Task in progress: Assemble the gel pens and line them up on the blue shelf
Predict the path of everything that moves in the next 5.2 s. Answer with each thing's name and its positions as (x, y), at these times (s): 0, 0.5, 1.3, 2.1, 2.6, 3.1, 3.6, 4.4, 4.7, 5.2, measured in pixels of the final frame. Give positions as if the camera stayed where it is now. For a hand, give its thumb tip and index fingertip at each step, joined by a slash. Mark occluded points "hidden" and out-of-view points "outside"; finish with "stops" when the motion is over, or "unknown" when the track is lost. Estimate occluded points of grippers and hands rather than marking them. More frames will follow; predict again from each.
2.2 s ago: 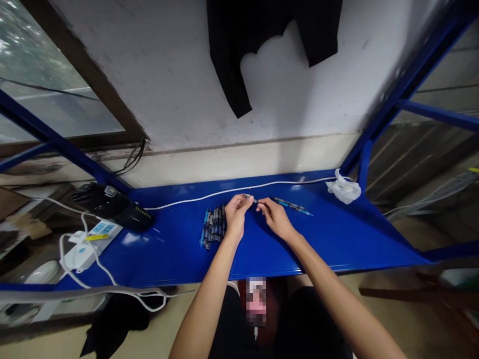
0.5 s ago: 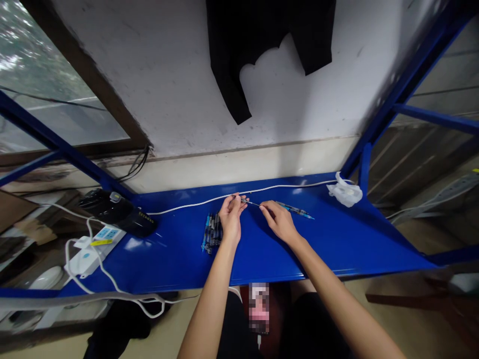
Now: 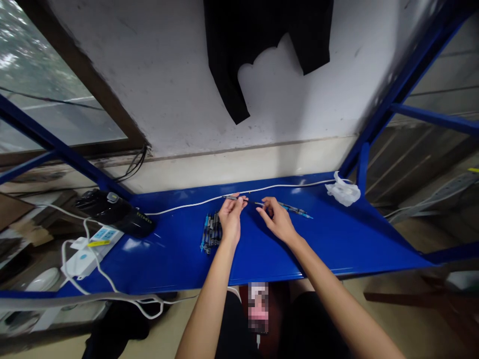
black gel pen: (247, 200) (251, 202) (255, 205) (254, 205) (253, 205) (253, 205) (253, 205) (258, 204) (273, 205) (291, 211)
left hand: (243, 198)/(240, 194) (248, 200)/(244, 195) (260, 206)/(258, 203) (256, 203)/(257, 202) (254, 202)/(256, 201) (254, 202)/(255, 201) (253, 202)/(256, 202) (246, 199)/(252, 196) (224, 195)/(241, 194) (226, 195)/(241, 197)
right hand: (259, 209)/(260, 202) (260, 209)/(263, 208) (259, 211)/(263, 211) (258, 210)/(258, 211) (259, 209)/(259, 211) (259, 210)/(258, 212) (259, 210)/(259, 215) (264, 204)/(266, 209) (281, 191)/(279, 199) (305, 191)/(302, 209)

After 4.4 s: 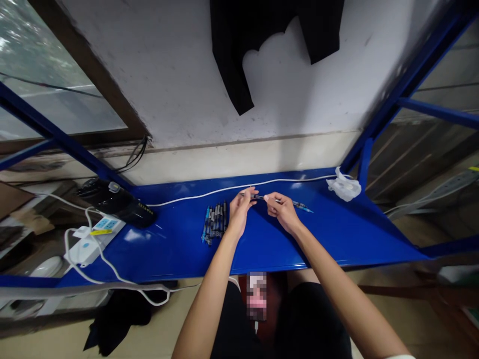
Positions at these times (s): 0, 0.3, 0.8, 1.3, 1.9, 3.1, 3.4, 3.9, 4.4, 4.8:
black gel pen: (259, 197) (274, 199) (291, 205) (292, 206) (282, 198) (249, 209) (234, 213) (229, 215) stops
light blue gel pen: (301, 206) (301, 206) (301, 206) (301, 206) (301, 206) (301, 206) (301, 206) (301, 206) (293, 204) (305, 197)
left hand: (247, 192)/(253, 189) (226, 187)/(242, 187) (227, 188)/(242, 190) (226, 188)/(241, 190) (258, 198)/(257, 195) (219, 227)/(222, 216) (223, 231)/(227, 219) (226, 235)/(229, 221) stops
right hand: (265, 197)/(268, 202) (282, 185)/(280, 192) (307, 185)/(302, 203) (307, 188)/(304, 204) (294, 184)/(295, 197) (245, 220)/(241, 209) (228, 229)/(227, 215) (262, 212)/(258, 206) (288, 204)/(288, 205) (298, 199)/(296, 198)

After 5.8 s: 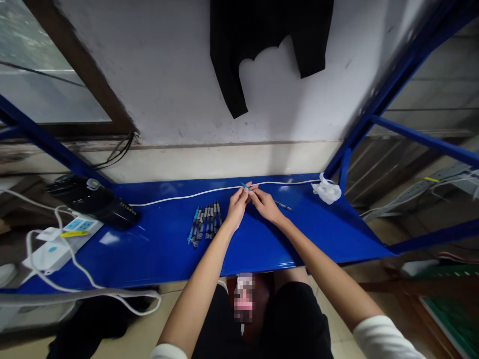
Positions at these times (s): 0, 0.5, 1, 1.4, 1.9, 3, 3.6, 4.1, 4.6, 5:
light blue gel pen: (251, 191) (251, 190) (249, 190) (247, 190) (246, 192) (246, 192) (247, 192) (242, 190) (237, 189) (238, 189)
left hand: (249, 189)/(254, 185) (246, 187)/(247, 184) (244, 188)/(242, 186) (243, 187)/(242, 186) (243, 188)/(238, 191) (246, 189)/(242, 190) (244, 189)/(242, 188) (233, 186)/(230, 188) (219, 184)/(220, 183) (221, 184)/(221, 183)

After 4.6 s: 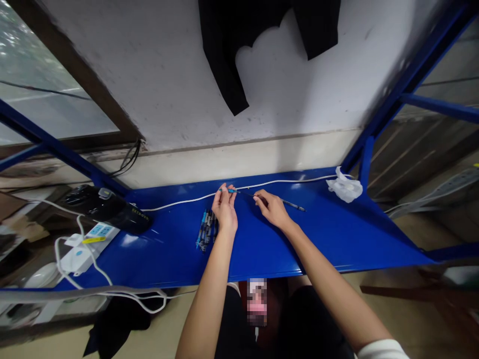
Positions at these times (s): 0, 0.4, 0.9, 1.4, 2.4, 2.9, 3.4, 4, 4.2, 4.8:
light blue gel pen: (241, 192) (241, 193) (252, 194) stops
left hand: (224, 187)/(225, 185) (225, 187)/(227, 185) (251, 191)/(247, 186) (252, 191)/(249, 186) (251, 191)/(249, 189) (251, 191)/(249, 188) stops

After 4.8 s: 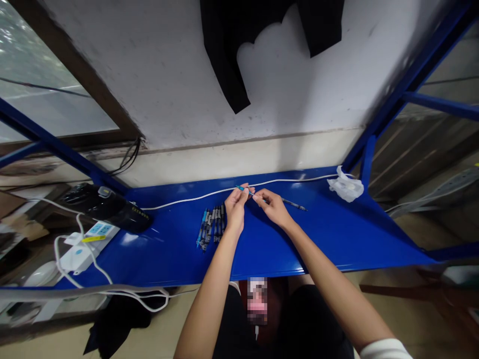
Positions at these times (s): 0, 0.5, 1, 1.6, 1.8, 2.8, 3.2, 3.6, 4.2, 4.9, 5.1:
light blue gel pen: (252, 193) (276, 188) (288, 195) (289, 196) (289, 196) (258, 193) (247, 206) (228, 214) (226, 220) stops
grey gel pen: (293, 203) (293, 203) (293, 203) (293, 203) (293, 203) (293, 203) (293, 203) (293, 203) (293, 203) (292, 190) (286, 193)
left hand: (249, 189)/(248, 185) (232, 185)/(240, 186) (232, 185)/(241, 187) (234, 185)/(241, 187) (236, 185)/(242, 188) (241, 188)/(237, 186) (240, 188)/(241, 188) (253, 199)/(256, 200) (264, 208)/(269, 208) (256, 196)/(260, 197) (257, 197)/(261, 199)
right hand: (254, 196)/(256, 200) (281, 177)/(279, 184) (307, 178)/(299, 196) (307, 182)/(300, 198) (305, 183)/(300, 198) (260, 192)/(258, 192) (247, 217)/(245, 216) (246, 228)/(239, 222) (242, 220)/(238, 218) (279, 197)/(279, 191) (278, 195)/(279, 196)

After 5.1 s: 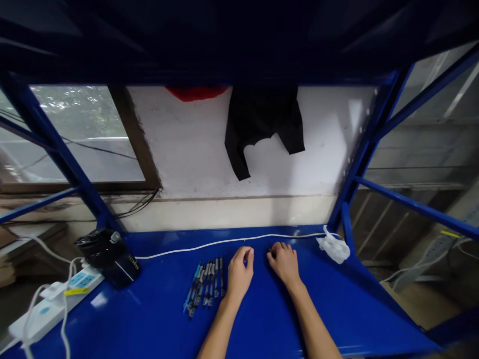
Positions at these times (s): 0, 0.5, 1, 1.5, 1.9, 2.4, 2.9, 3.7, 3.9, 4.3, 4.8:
grey gel pen: (278, 249) (265, 245) (258, 243) (248, 251) (247, 249) (245, 249) (247, 250) (247, 251) (246, 251) (243, 249) (239, 247)
left hand: (252, 251)/(255, 254) (246, 253)/(250, 255) (247, 249)/(250, 248) (247, 246)/(251, 241) (246, 245)/(247, 241) (245, 245)/(243, 244) (247, 246)/(244, 247) (247, 246)/(244, 248) (247, 246)/(244, 248) (238, 243)/(236, 243) (227, 241)/(226, 240)
right hand: (271, 251)/(272, 252) (261, 244)/(262, 247) (257, 244)/(257, 252) (252, 253)/(252, 263) (251, 251)/(248, 261) (251, 254)/(249, 257) (251, 254)/(251, 255) (251, 254)/(252, 257) (251, 254)/(250, 254) stops

